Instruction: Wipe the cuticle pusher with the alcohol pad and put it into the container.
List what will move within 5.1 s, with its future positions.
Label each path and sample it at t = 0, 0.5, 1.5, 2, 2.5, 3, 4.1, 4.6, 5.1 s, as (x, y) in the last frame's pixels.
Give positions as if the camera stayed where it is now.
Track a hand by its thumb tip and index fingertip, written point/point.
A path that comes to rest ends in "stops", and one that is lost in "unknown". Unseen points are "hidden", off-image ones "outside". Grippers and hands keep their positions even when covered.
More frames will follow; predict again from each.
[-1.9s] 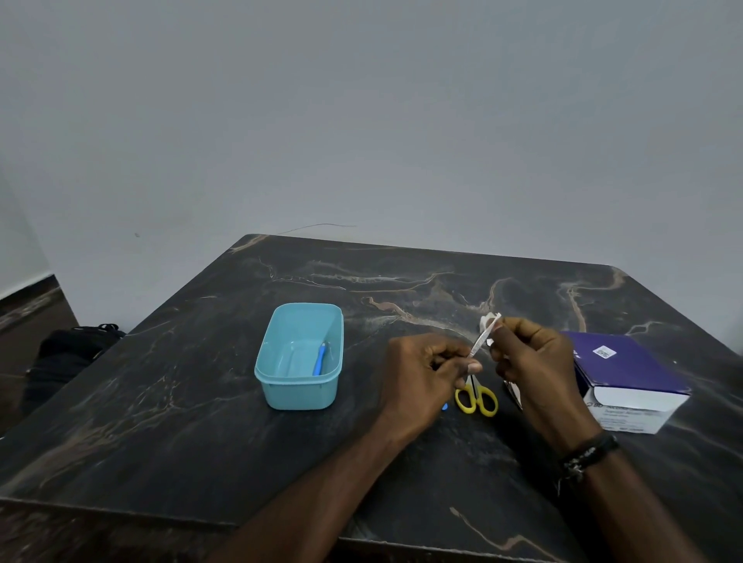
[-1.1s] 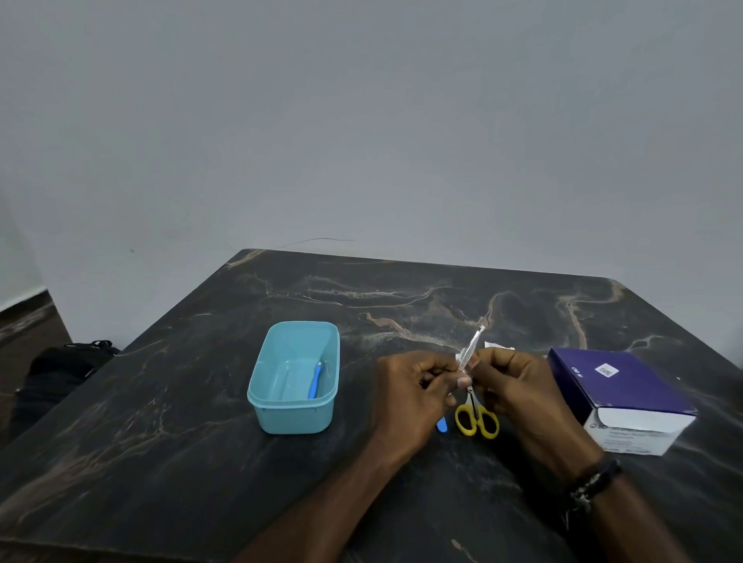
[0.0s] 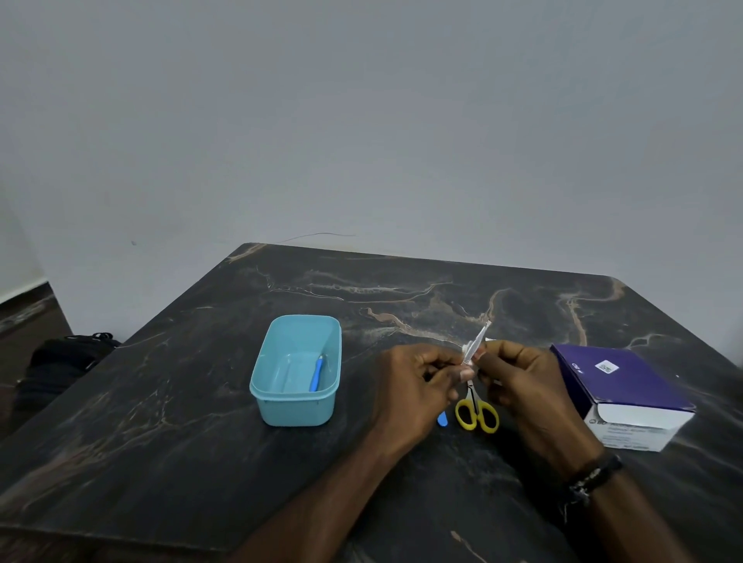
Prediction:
metal tweezers: (475, 345) (445, 333) (464, 355) (466, 365) (465, 365) (467, 371) (433, 333) (441, 340) (442, 336)
white alcohol pad: (470, 348) (468, 357) (471, 344) (474, 344) (471, 347) (474, 348) (454, 369) (449, 375) (448, 375)
left hand: (470, 367)/(474, 364) (444, 332)/(442, 323) (472, 361)/(453, 322) (471, 371)/(450, 325) (469, 370)/(447, 323) (469, 371)/(452, 329) (440, 326)/(426, 316) (441, 333)/(443, 324) (440, 333)/(441, 324)
right hand: (474, 349)/(466, 360) (466, 357)/(457, 362) (478, 343)/(468, 342) (475, 345)/(465, 358) (471, 348)/(464, 364) (474, 347)/(466, 359) (456, 366)/(450, 375) (452, 374)/(443, 377) (450, 372)/(441, 377)

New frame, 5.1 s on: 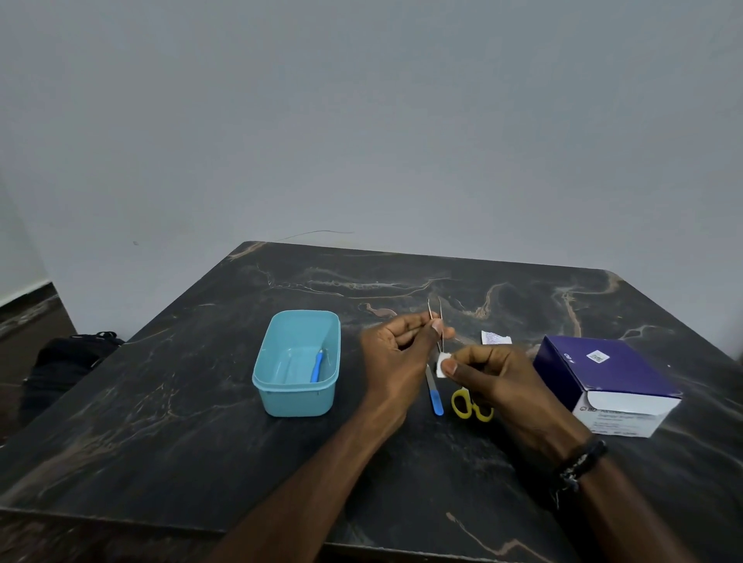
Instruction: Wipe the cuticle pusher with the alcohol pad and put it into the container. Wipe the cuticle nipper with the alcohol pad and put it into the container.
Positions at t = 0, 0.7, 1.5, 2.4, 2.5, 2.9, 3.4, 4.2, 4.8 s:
metal tweezers: (438, 329) (308, 306) hidden (307, 367) stops
white alcohol pad: (443, 366) (463, 336) (466, 335) (474, 333) (473, 332) (480, 330) (466, 333) (457, 344) (457, 345)
blue-handled metal nail file: (433, 390) (433, 390) (433, 390) (427, 400) (418, 402) (445, 331) (446, 340) (456, 349) (457, 350)
left hand: (435, 325)/(436, 317) (319, 274)/(301, 299) (318, 330)/(307, 322) (435, 384)/(423, 380) (429, 379)/(421, 371) (445, 331)/(441, 333) (445, 344)/(446, 334) (456, 358)/(448, 332) (458, 360)/(445, 327)
right hand: (446, 363)/(437, 368) (467, 336)/(453, 344) (468, 333)/(459, 340) (479, 329)/(468, 338) (479, 331)/(466, 339) (487, 328)/(474, 334) (473, 335)/(462, 334) (458, 344)/(450, 353) (456, 345)/(450, 359)

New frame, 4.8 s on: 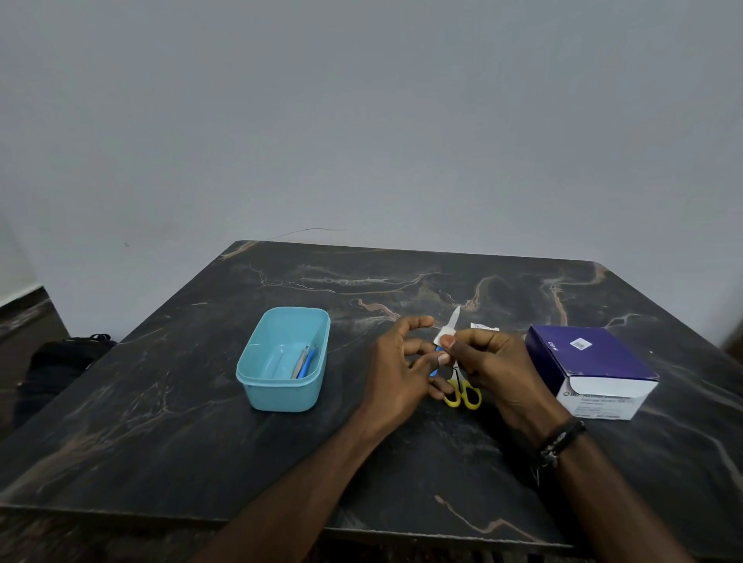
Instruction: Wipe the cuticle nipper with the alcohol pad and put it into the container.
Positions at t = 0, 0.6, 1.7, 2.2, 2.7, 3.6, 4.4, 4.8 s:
white alcohol pad: (445, 337) (447, 339) (476, 318) (431, 353) (453, 327) (455, 329) (449, 338) (459, 327)
blue-handled metal nail file: (445, 341) (446, 342) (455, 337) (418, 325) (436, 338) (442, 355) stops
left hand: (445, 351)/(433, 320) (448, 354)/(437, 322) (445, 349)/(441, 339) (425, 321)/(432, 332) (443, 337)/(446, 342) (451, 353)/(444, 357) (448, 353)/(443, 360) (453, 355)/(446, 361)
right hand: (444, 336)/(438, 350) (447, 338)/(439, 350) (473, 317)/(464, 325) (430, 353)/(425, 359) (458, 327)/(447, 329) (454, 330)/(450, 349) (448, 334)/(443, 355) (457, 329)/(451, 333)

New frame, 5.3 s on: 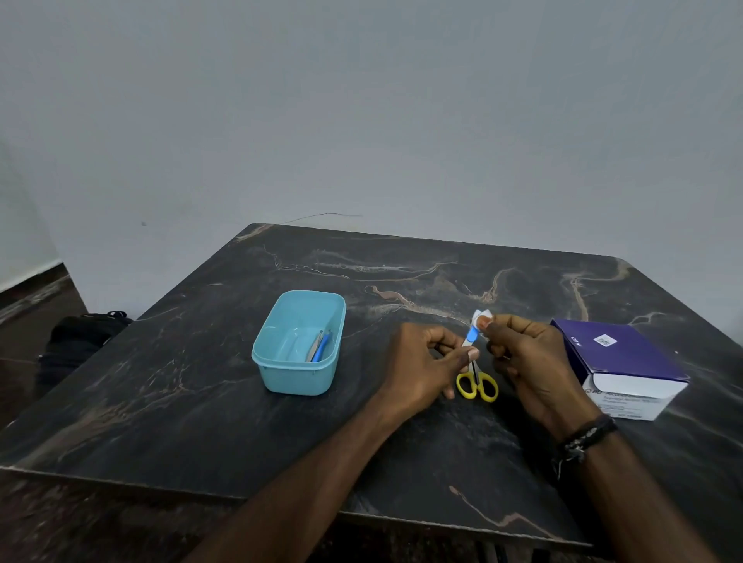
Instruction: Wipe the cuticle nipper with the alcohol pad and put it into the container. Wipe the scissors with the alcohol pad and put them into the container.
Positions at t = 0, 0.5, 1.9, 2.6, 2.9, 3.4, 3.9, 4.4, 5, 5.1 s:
white alcohol pad: (482, 318) (485, 317) (448, 351) (467, 327) (471, 325) (485, 310) (500, 305) (471, 321) (468, 329) (459, 338)
blue-handled metal nail file: (466, 345) (467, 344) (445, 319) (303, 321) (307, 340) (307, 344) stops
yellow-handled scissors: (475, 375) (475, 375) (475, 375) (475, 375) (475, 375) (475, 375) (489, 380) (446, 309) (444, 306) (434, 310)
left hand: (473, 346)/(464, 353) (474, 348)/(466, 353) (444, 306)/(443, 328) (306, 303)/(283, 317) (311, 333)/(287, 325) (390, 288)/(385, 283) (497, 386)/(465, 368) (451, 321)/(438, 322) (431, 315)/(417, 294) (430, 314)/(417, 293)
right hand: (481, 320)/(475, 334) (483, 318)/(478, 334) (448, 346)/(444, 355) (469, 327)/(462, 338) (472, 321)/(465, 336) (489, 312)/(482, 312) (503, 304)/(496, 307) (475, 318)/(470, 326) (467, 328)/(467, 342) (457, 336)/(460, 349)

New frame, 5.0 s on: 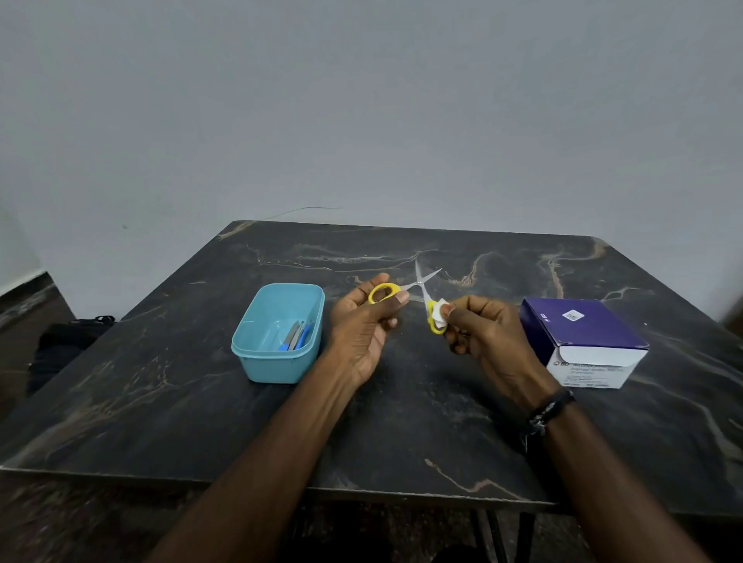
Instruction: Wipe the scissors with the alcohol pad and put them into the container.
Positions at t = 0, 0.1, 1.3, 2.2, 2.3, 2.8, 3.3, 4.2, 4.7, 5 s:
yellow-handled scissors: (417, 290) (406, 295) (408, 317) (413, 321) (413, 322) (411, 322) (412, 321) (416, 300) (421, 308) (419, 308)
left hand: (406, 300)/(392, 281) (405, 299)/(392, 280) (417, 302)/(418, 304) (428, 306)/(428, 308) (428, 308)/(427, 309) (424, 308)/(424, 308) (425, 308)/(425, 310) (423, 305)/(414, 295) (420, 313)/(408, 302) (422, 315)/(411, 305)
right hand: (439, 310)/(439, 323) (430, 319)/(432, 331) (446, 299)/(441, 301) (435, 310)/(432, 319) (435, 310)/(434, 324) (440, 304)/(437, 314) (443, 302)/(441, 314) (445, 302)/(444, 322) (448, 300)/(443, 309) (439, 305)/(435, 311)

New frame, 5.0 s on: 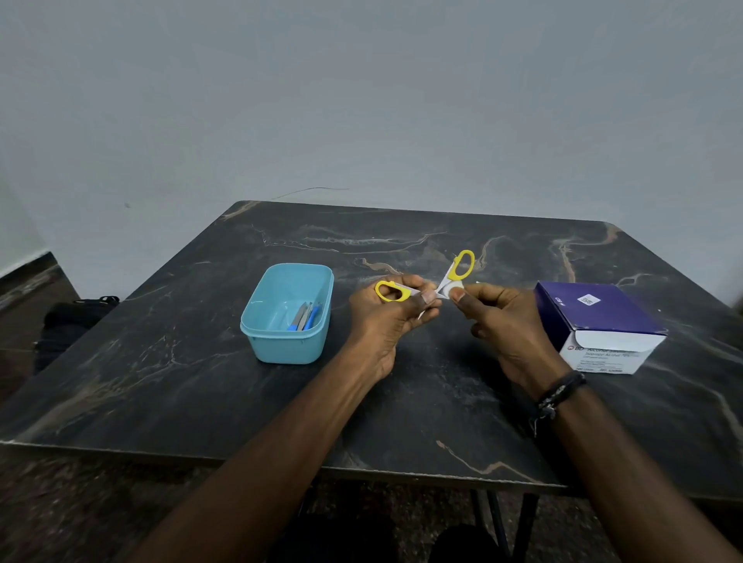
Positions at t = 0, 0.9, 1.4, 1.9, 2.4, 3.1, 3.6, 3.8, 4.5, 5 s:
white alcohol pad: (453, 290) (436, 303) (438, 297) (432, 305) (438, 301) (436, 300) (460, 274) (464, 254) (440, 277) (438, 276)
yellow-handled scissors: (433, 289) (431, 280) (442, 280) (442, 280) (443, 281) (441, 282) (424, 269) (422, 270) (428, 281) (426, 280)
left hand: (434, 297)/(424, 286) (427, 286)/(425, 275) (438, 284)/(435, 275) (438, 282)/(436, 274) (441, 285)/(440, 277) (438, 286)/(435, 277) (421, 273)/(416, 264) (420, 272)/(414, 265) (429, 284)/(423, 276) (426, 284)/(421, 276)
right hand: (452, 287)/(448, 293) (437, 303)/(430, 315) (440, 294)/(427, 301) (432, 301)/(423, 313) (440, 297)/(431, 303) (438, 295)/(429, 304) (461, 270)/(454, 281) (465, 251)/(459, 260) (438, 273)/(437, 285) (438, 274)/(431, 277)

